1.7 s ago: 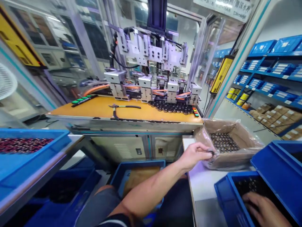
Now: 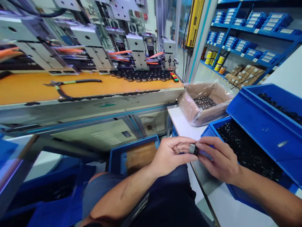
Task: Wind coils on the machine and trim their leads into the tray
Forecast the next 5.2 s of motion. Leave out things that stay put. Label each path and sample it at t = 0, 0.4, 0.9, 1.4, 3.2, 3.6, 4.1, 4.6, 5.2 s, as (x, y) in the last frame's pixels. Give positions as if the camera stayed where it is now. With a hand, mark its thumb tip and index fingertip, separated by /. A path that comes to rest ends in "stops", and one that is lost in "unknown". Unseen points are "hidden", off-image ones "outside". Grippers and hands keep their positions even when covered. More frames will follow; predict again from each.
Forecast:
silver stator core: (192, 149) (192, 148) (192, 150) (192, 149) hidden hidden (171, 152) (175, 143) (187, 154)
black plastic end cap: (196, 151) (196, 150) (196, 151) (195, 151) hidden hidden (168, 152) (172, 143) (183, 153)
black plastic end cap: hidden hidden hidden hidden hidden hidden hidden (225, 116) (191, 154)

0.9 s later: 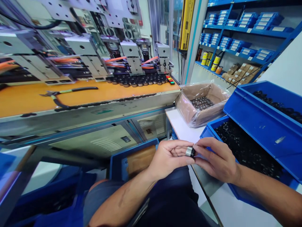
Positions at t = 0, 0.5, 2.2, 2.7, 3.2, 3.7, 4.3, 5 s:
silver stator core: (189, 151) (189, 151) hidden hidden (169, 155) (172, 146) (184, 156) (185, 159)
black plastic end cap: (193, 153) (192, 153) hidden hidden (166, 155) (169, 146) (181, 155) hidden
black plastic end cap: hidden hidden hidden hidden hidden (219, 116) (188, 156) (190, 159)

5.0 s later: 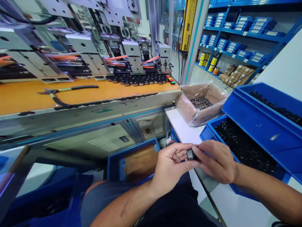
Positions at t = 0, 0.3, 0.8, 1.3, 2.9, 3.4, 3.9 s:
silver stator core: (190, 154) (189, 158) (154, 190) hidden hidden hidden hidden
black and yellow cutting pliers: (57, 94) (57, 94) (57, 94) (57, 94) (57, 94) (53, 87) (36, 79)
left hand: (198, 165)/(192, 146) (192, 164)/(192, 153) (144, 208)/(160, 171) unknown
right hand: (195, 160)/(192, 151) (197, 159)/(189, 154) (168, 195)/(152, 198) unknown

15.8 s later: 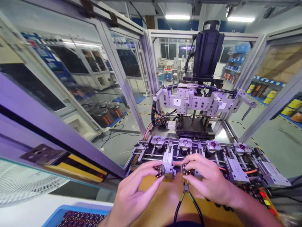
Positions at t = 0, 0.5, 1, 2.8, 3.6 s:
copper-wound stator: (160, 170) (171, 186) (170, 186) (163, 198) (163, 198)
copper-wound stator: (187, 170) (192, 182) (191, 181) (169, 198) (169, 198)
left hand: (157, 177)/(157, 175) (166, 194)/(160, 184) (168, 193)/(161, 181) (175, 178)/(177, 172) (220, 146)/(218, 145)
right hand: (188, 173)/(183, 173) (197, 185)/(189, 176) (194, 184)/(188, 183) (234, 165)/(230, 160) (242, 146)/(245, 148)

